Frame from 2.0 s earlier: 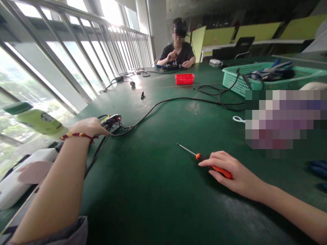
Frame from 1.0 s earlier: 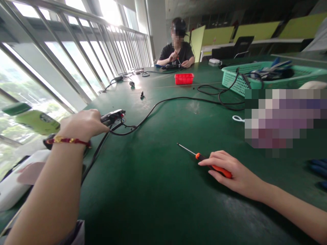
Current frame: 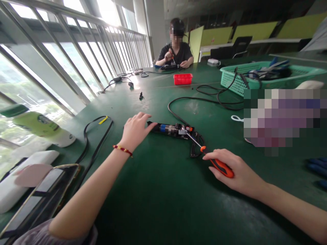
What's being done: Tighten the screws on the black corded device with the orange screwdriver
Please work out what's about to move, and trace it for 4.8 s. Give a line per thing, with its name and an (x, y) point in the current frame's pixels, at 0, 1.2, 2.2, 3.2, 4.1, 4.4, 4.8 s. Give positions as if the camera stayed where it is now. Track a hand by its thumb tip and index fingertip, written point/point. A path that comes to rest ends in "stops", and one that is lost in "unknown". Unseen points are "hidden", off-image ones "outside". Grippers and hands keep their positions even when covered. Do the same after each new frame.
orange and black screwdriver: (208, 154) (208, 161) (216, 149) (209, 160) stops
left hand: (153, 124)/(151, 119) (171, 149)/(176, 147) (177, 141)/(180, 141) (172, 135)/(175, 134) (171, 138)/(176, 136) (175, 138)/(179, 135) (181, 140)/(182, 141)
right hand: (212, 168)/(203, 161) (213, 170)/(204, 165) (216, 157)/(209, 155) (212, 173)/(203, 167) (211, 175)/(202, 168) stops

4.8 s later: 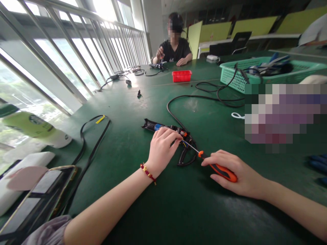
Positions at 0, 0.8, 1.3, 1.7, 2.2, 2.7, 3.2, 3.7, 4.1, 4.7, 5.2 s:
orange and black screwdriver: (208, 160) (209, 160) (209, 160) (211, 158) (218, 159) (215, 158) (214, 152) (212, 152) (215, 152) stops
left hand: (180, 139)/(182, 140) (181, 139)/(180, 139) (178, 139)/(178, 140) (179, 139)/(182, 138) (177, 138)/(177, 130) (171, 139)/(168, 126) (175, 141)/(166, 131) (175, 141)/(167, 132) (176, 142)/(168, 132) (175, 141)/(168, 131) (169, 141)/(169, 131)
right hand: (211, 175)/(203, 168) (212, 175)/(203, 168) (212, 175)/(203, 168) (215, 170)/(206, 159) (223, 170)/(217, 162) (222, 169)/(215, 157) (221, 164)/(216, 152) (219, 164)/(213, 153) (223, 161)/(217, 151) stops

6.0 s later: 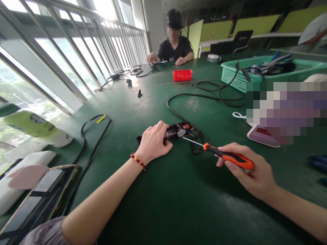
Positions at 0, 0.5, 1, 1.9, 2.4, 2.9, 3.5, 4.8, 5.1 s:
orange and black screwdriver: (217, 151) (217, 150) (215, 149) (219, 151) (220, 149) (219, 149) (218, 147) (215, 145) (214, 146)
left hand: (167, 140)/(169, 130) (168, 140)/(169, 130) (168, 140)/(170, 130) (170, 139)/(173, 129) (172, 139)/(173, 129) (171, 141)/(173, 128) (170, 139)/(173, 127) (170, 133)/(171, 134) (169, 132)/(171, 132)
right hand: (225, 163)/(220, 152) (224, 162)/(219, 150) (228, 161)/(218, 147) (235, 162)/(233, 145) (235, 161)/(237, 144) (233, 161)/(232, 145) (231, 161)/(233, 144) (225, 158)/(228, 142) (224, 161)/(226, 144)

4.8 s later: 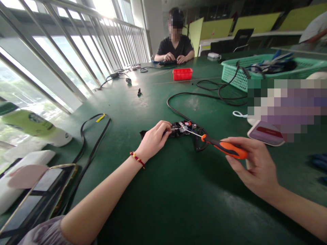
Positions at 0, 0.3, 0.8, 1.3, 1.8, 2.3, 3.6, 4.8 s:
left hand: (170, 132)/(171, 133) (169, 131)/(171, 132) (169, 132)/(173, 128) (169, 138)/(175, 127) (171, 133)/(174, 127) (170, 137)/(175, 127) (172, 137)/(175, 127) (171, 135)/(173, 123)
right hand: (225, 157)/(228, 141) (224, 160)/(226, 143) (225, 159)/(228, 142) (222, 161)/(221, 147) (224, 160)/(227, 142) (225, 159)/(229, 142) (222, 160)/(223, 146) (230, 157)/(224, 147)

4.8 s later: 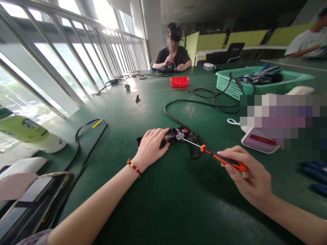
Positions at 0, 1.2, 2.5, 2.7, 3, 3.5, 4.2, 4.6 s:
orange and black screwdriver: (214, 154) (213, 150) (211, 154) (212, 151) (211, 153) (210, 151) (211, 146) (211, 146)
right hand: (225, 165)/(219, 155) (224, 159)/(218, 151) (223, 164)/(219, 151) (224, 163)/(225, 146) (223, 165)/(221, 150) (224, 163)/(221, 148) (224, 158)/(223, 145) (224, 156)/(225, 143)

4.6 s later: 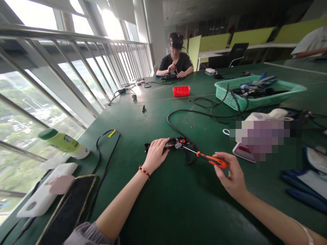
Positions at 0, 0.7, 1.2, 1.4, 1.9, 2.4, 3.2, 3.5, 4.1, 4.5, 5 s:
right hand: (215, 165)/(215, 156) (215, 163)/(214, 156) (214, 164)/(214, 157) (215, 163)/(217, 154) (215, 164)/(219, 153) (214, 165)/(217, 155) (214, 167)/(214, 158) (214, 166)/(215, 158) (213, 166)/(214, 157) (212, 166)/(211, 160) (208, 168)/(201, 163)

